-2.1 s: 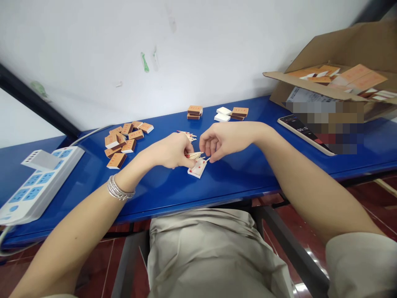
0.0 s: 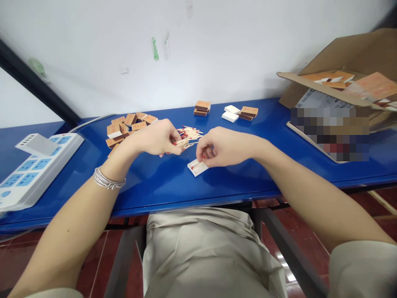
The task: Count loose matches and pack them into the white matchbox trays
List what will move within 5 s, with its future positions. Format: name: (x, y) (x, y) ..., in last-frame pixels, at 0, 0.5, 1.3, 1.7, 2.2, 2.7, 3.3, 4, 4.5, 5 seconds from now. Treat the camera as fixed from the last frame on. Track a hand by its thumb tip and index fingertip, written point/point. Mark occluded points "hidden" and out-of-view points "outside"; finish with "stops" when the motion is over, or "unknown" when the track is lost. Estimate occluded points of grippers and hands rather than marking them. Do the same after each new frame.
bunch of red-tipped matches: (182, 143) (181, 144) (196, 159) (196, 160) (189, 156) (190, 160) (188, 138) (185, 141) (197, 160) (199, 161)
left hand: (179, 151)/(171, 153) (177, 151)/(171, 153) (194, 167)/(185, 166) (196, 166)/(182, 166) (185, 163)/(177, 165) (182, 168)/(178, 168) (186, 150)/(181, 153) (180, 151)/(174, 153) (196, 167)/(187, 169) (199, 167)/(191, 166)
right hand: (208, 163)/(201, 164) (203, 168)/(198, 169) (202, 174)/(195, 156) (206, 167)/(201, 154) (202, 163)/(205, 160) (202, 161)/(202, 157) (188, 147)/(192, 147) (201, 166)/(194, 166) (209, 150)/(203, 148) (205, 158)/(203, 155)

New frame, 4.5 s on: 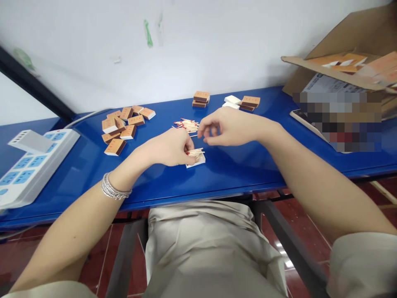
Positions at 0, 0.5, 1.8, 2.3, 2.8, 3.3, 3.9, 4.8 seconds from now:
left hand: (194, 160)/(184, 163) (196, 161)/(189, 159) (177, 165)/(176, 165) (189, 164)/(184, 160) (188, 173)/(176, 164) (189, 170)/(179, 163) (191, 171)/(176, 159) (187, 167)/(179, 161)
right hand: (207, 142)/(201, 141) (203, 151)/(201, 149) (204, 149)/(203, 151) (206, 142)/(206, 143) (202, 154)/(199, 153) (204, 153)/(205, 155) (197, 156)/(195, 154) (196, 155)/(194, 153)

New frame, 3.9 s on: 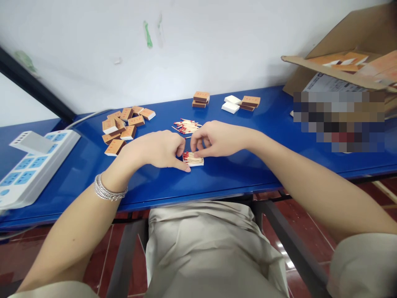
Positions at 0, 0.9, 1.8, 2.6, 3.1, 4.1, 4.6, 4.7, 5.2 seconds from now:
white matchbox tray: (194, 160) (194, 158) (194, 157) (193, 158) (193, 158) (193, 160) (195, 156) (198, 153) (197, 150)
bunch of red-tipped matches: (194, 157) (194, 157) (194, 155) (193, 156) (193, 157) (193, 159) (195, 155) (198, 152) (197, 149)
left hand: (191, 171)/(176, 159) (188, 168)/(179, 162) (188, 159)/(184, 159) (186, 153)/(178, 155) (192, 155)/(179, 154) (186, 159)/(197, 147) (194, 167)/(203, 146) (197, 164)/(205, 144) (195, 161)/(207, 141)
right hand: (197, 156)/(195, 154) (196, 156)/(195, 154) (198, 148)/(198, 148) (196, 157)/(194, 153) (199, 152)/(198, 149) (203, 144)/(202, 142) (218, 122)/(218, 118) (226, 109)/(226, 106) (243, 99)/(245, 94)

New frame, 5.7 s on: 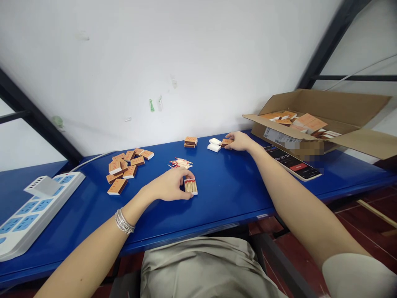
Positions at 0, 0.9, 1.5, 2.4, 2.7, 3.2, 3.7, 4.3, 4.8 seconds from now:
white matchbox tray: (191, 187) (190, 180) (189, 179) (192, 183) (193, 183) (189, 178) (171, 159) (174, 159) (175, 159)
bunch of red-tipped matches: (191, 186) (190, 179) (189, 178) (192, 182) (193, 183) (188, 177) (171, 158) (174, 159) (175, 158)
orange matchbox sleeve: (191, 140) (191, 140) (191, 140) (191, 140) (191, 140) (193, 138) (189, 154) stops
left hand: (192, 196)/(193, 184) (195, 187)/(192, 174) (192, 188)/(192, 173) (192, 191)/(188, 183) (193, 192)/(190, 183) (188, 187)/(184, 178) (174, 163)/(167, 160) (175, 166)/(170, 160) (176, 166)/(174, 160)
right hand: (224, 148)/(226, 138) (221, 145)/(224, 137) (213, 153)/(214, 149) (212, 158)/(211, 150) (211, 154)/(211, 144) (192, 141)/(193, 135) (189, 161)/(185, 147) stops

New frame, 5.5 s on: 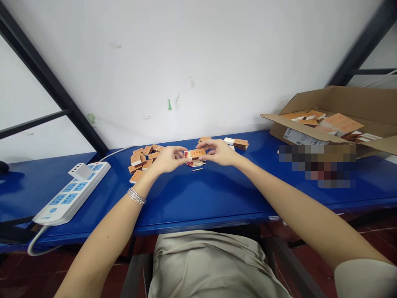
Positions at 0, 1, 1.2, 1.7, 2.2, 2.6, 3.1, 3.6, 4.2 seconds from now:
orange matchbox sleeve: (197, 153) (195, 156) (196, 155) (241, 129) (241, 138) (242, 137) (243, 132) (239, 128) (239, 135)
orange matchbox: (241, 142) (241, 142) (241, 142) (241, 142) (241, 142) (241, 142) (240, 136) (236, 132) (238, 140)
left hand: (193, 160)/(189, 153) (193, 162)/(192, 154) (195, 160)/(192, 152) (194, 164)/(194, 155) (196, 165)/(195, 157) stops
right hand: (200, 159)/(197, 150) (196, 162)/(192, 153) (196, 161)/(193, 151) (239, 131)/(243, 125) (239, 141)/(241, 134) (239, 145)/(239, 136) (238, 138)/(242, 129) (234, 138)/(238, 128) (236, 143)/(239, 134)

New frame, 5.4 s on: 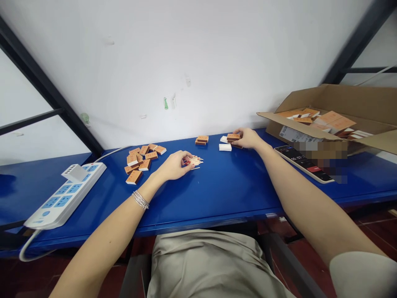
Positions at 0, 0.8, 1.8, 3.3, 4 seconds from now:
left hand: (193, 165)/(192, 158) (193, 165)/(193, 159) (193, 164)/(191, 159) (190, 170)/(191, 172) (185, 162)/(186, 161)
right hand: (232, 145)/(233, 135) (233, 136)/(236, 128) (236, 133)/(239, 128) (210, 174)/(202, 166) (200, 171)/(198, 172)

